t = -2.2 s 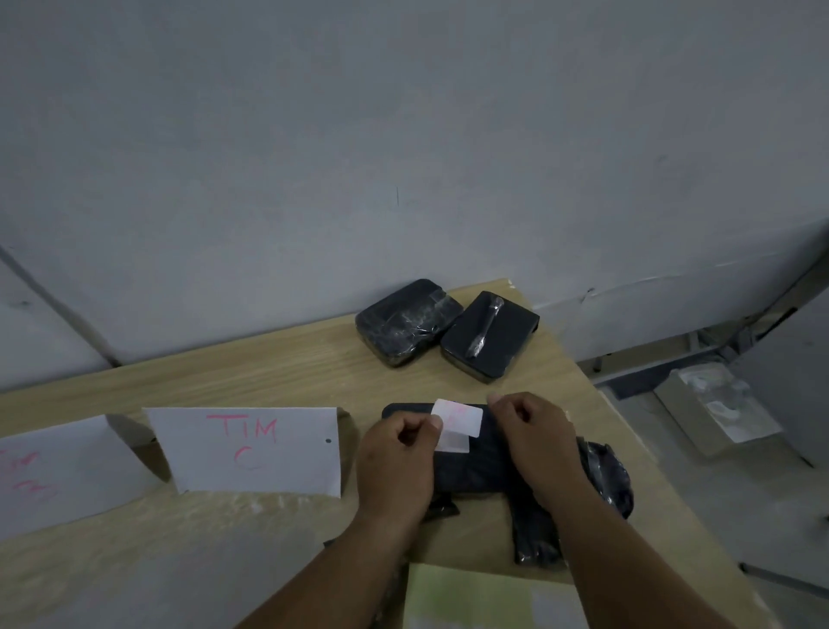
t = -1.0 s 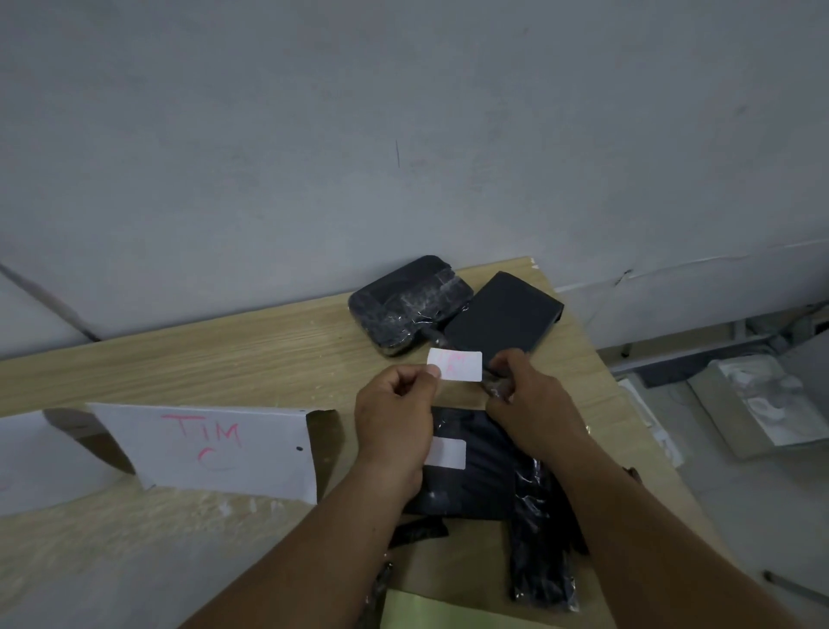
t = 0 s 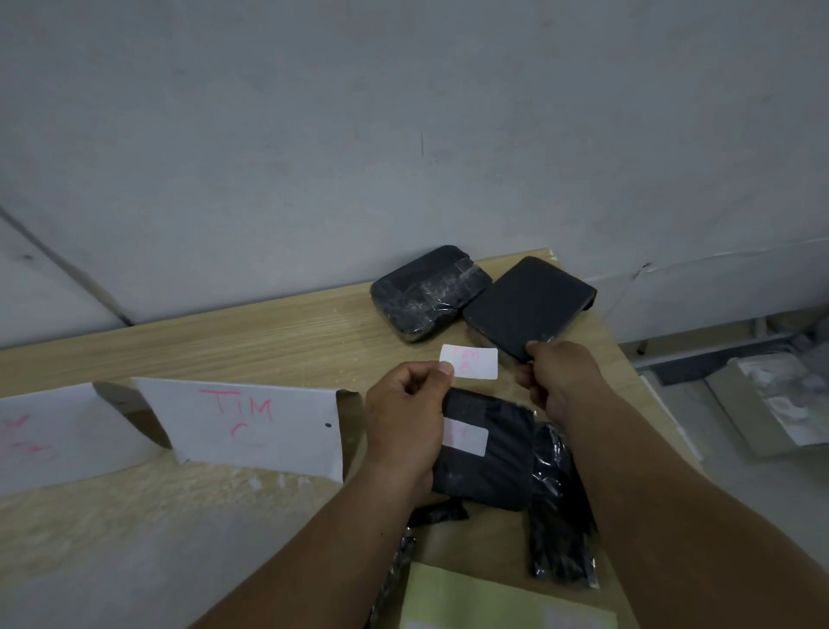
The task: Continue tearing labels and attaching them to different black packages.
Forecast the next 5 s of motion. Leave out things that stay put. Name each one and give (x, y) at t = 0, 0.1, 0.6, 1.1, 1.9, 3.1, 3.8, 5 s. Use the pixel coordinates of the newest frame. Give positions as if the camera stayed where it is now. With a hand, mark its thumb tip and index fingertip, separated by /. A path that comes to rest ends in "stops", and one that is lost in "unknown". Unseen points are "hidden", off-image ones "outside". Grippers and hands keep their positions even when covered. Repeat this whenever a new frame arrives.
flat black package: (530, 305) (535, 301) (556, 455) outside outside outside outside outside
white sticker label: (469, 362) (471, 364) (442, 478) (393, 611) outside (482, 628) outside outside
left hand: (444, 360)/(451, 364) (445, 364)/(453, 367) (420, 462)/(425, 476) (374, 572)/(378, 593) (433, 597)/(439, 608) (453, 597)/outside (419, 601)/(399, 599) (368, 606)/outside
right hand: (530, 345)/(528, 354) (532, 348)/(529, 357) (510, 529)/(512, 552) outside outside (523, 626)/outside outside outside

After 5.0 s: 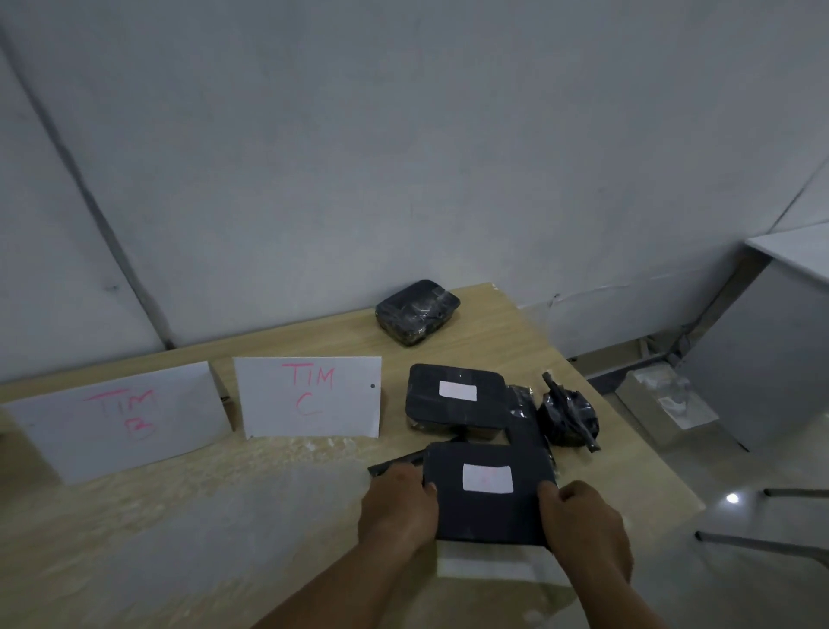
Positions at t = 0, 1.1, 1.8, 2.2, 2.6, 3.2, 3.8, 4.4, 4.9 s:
flat black package: (488, 493) (372, 551) (379, 512) stops
yellow label sheet: (499, 562) (501, 524) (536, 524) (517, 529) (515, 532) (518, 530) (510, 528) (501, 526) (496, 529)
white sticker label: (487, 479) (361, 541) (367, 534) stops
left hand: (428, 474)/(423, 493) (333, 491)/(324, 496) (528, 536)/(520, 464) (511, 501)/(505, 481) (517, 496)/(524, 493) (514, 500)/(533, 492) (502, 493)/(517, 478) (491, 491)/(511, 483) (492, 494)/(513, 482)
right hand: (551, 483)/(554, 512) (491, 509)/(499, 520) (530, 519)/(567, 500) (533, 516)/(564, 501) (525, 503)/(546, 489) (529, 482)/(535, 474) (525, 486)/(522, 475) (518, 483)/(517, 468) (519, 484)/(519, 464)

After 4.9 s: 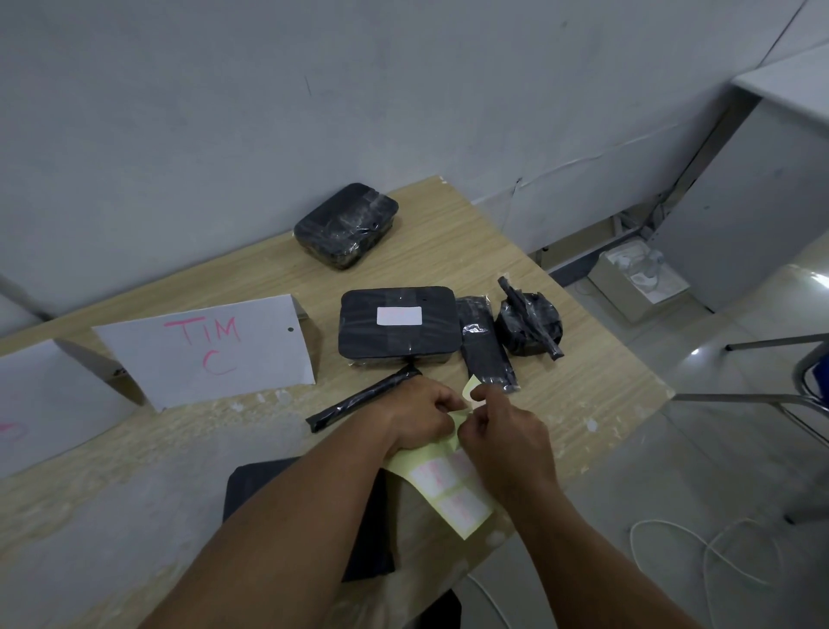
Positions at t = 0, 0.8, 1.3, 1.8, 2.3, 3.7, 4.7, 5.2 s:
yellow label sheet: (447, 467) (460, 463) (442, 473) (455, 477) (440, 496) stops
white sticker label: hidden hidden (486, 402) (497, 418) (476, 409) (353, 295) (347, 203) (348, 213)
left hand: (445, 427)/(468, 408) (455, 417)/(470, 412) (450, 412)/(451, 419) (428, 414)/(435, 407) (482, 432)/(485, 403) (335, 292)/(327, 281) (323, 204)/(324, 211) (328, 216)/(324, 218)
right hand: (472, 413)/(472, 390) (471, 404)/(471, 400) (477, 413)/(482, 427) (509, 413)/(509, 430) (478, 401)/(475, 416) (379, 293)/(379, 312) (362, 191)/(365, 205) (361, 201)/(367, 214)

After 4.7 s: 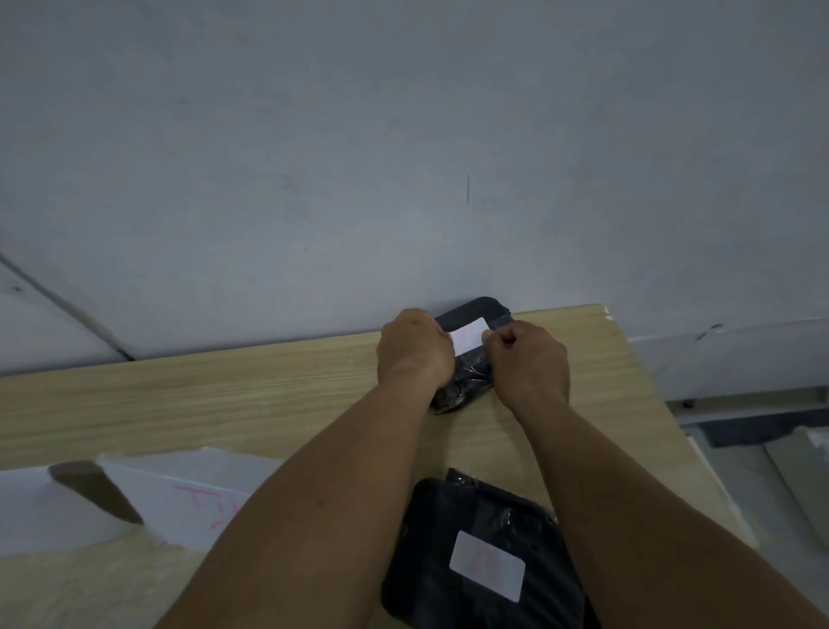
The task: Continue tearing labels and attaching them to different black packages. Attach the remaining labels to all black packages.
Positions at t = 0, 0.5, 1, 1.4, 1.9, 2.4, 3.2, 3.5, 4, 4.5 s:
taped black box package: (466, 350) (466, 350) (464, 349) (458, 364) (458, 379) (453, 404) (437, 416) stops
white sticker label: (468, 337) (465, 343) (463, 347) (455, 362) (455, 373) (448, 396) (437, 407) stops
left hand: (437, 329)/(436, 335) (439, 341)/(434, 338) (447, 344)/(422, 333) (421, 368)/(387, 338) (417, 394)/(402, 343) (428, 449)/(433, 422) outside outside outside outside
right hand: (494, 327)/(491, 345) (488, 333)/(490, 349) (485, 338)/(501, 338) (497, 349)/(528, 344) (510, 385)/(542, 377) (495, 529)/(523, 508) outside outside outside outside

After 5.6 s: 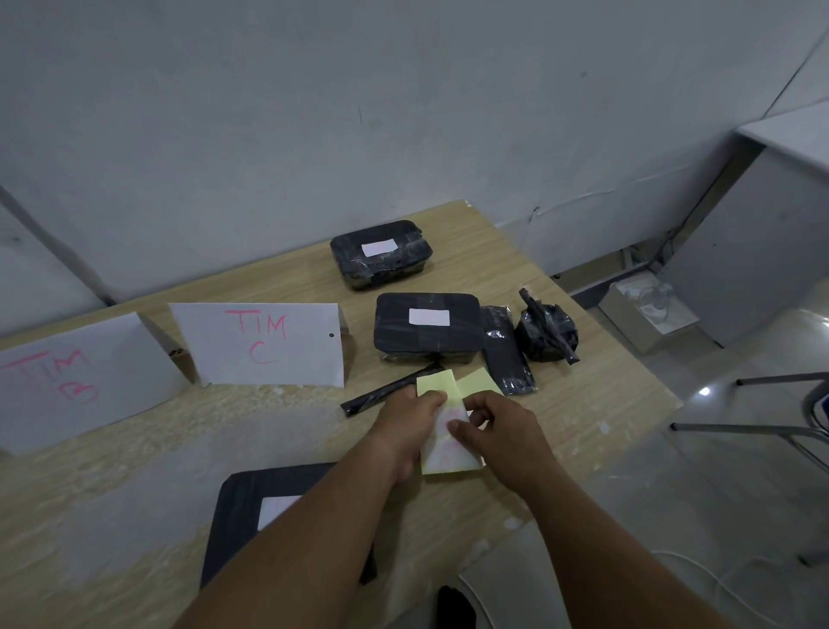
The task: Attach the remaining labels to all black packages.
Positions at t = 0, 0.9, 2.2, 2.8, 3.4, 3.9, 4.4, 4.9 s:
yellow label sheet: (460, 418) (473, 413) (481, 427) (477, 461) stops
white sticker label: (452, 415) (448, 417) (469, 431) (482, 390) (441, 395) (425, 415) (408, 374) (418, 363)
left hand: (442, 391)/(444, 396) (432, 394)/(445, 402) (422, 405)/(428, 409) (410, 418)/(408, 419) (406, 374)/(409, 381) (421, 389)/(417, 394) (390, 371)/(392, 373) (388, 376)/(377, 375)
right hand: (452, 422)/(460, 411) (440, 424)/(442, 395) (454, 429)/(451, 424) (501, 387)/(502, 388) (458, 383)/(458, 391) (428, 392)/(433, 379) (424, 379)/(425, 397) (439, 366)/(442, 380)

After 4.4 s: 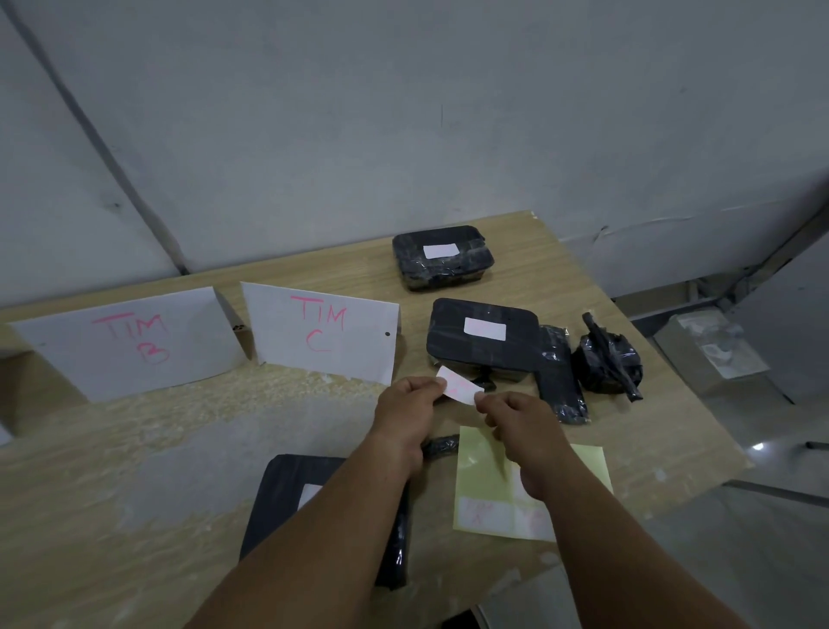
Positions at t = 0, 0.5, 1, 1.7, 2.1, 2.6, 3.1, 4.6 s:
white sticker label: (460, 385) (471, 375) (477, 394) (468, 397) (462, 400) (453, 398) (447, 409) (445, 410)
left hand: (442, 379)/(443, 381) (438, 383)/(427, 381) (422, 396)/(422, 380) (448, 395)/(442, 402) (451, 395)/(442, 401) (442, 392)/(434, 390) (438, 404)/(424, 382) (519, 444)/(525, 431)
right hand: (476, 393)/(475, 411) (492, 381)/(494, 397) (499, 395)/(499, 408) (486, 396)/(488, 408) (485, 399)/(492, 413) (496, 384)/(518, 413) (527, 459)/(529, 448) (515, 484)/(544, 472)

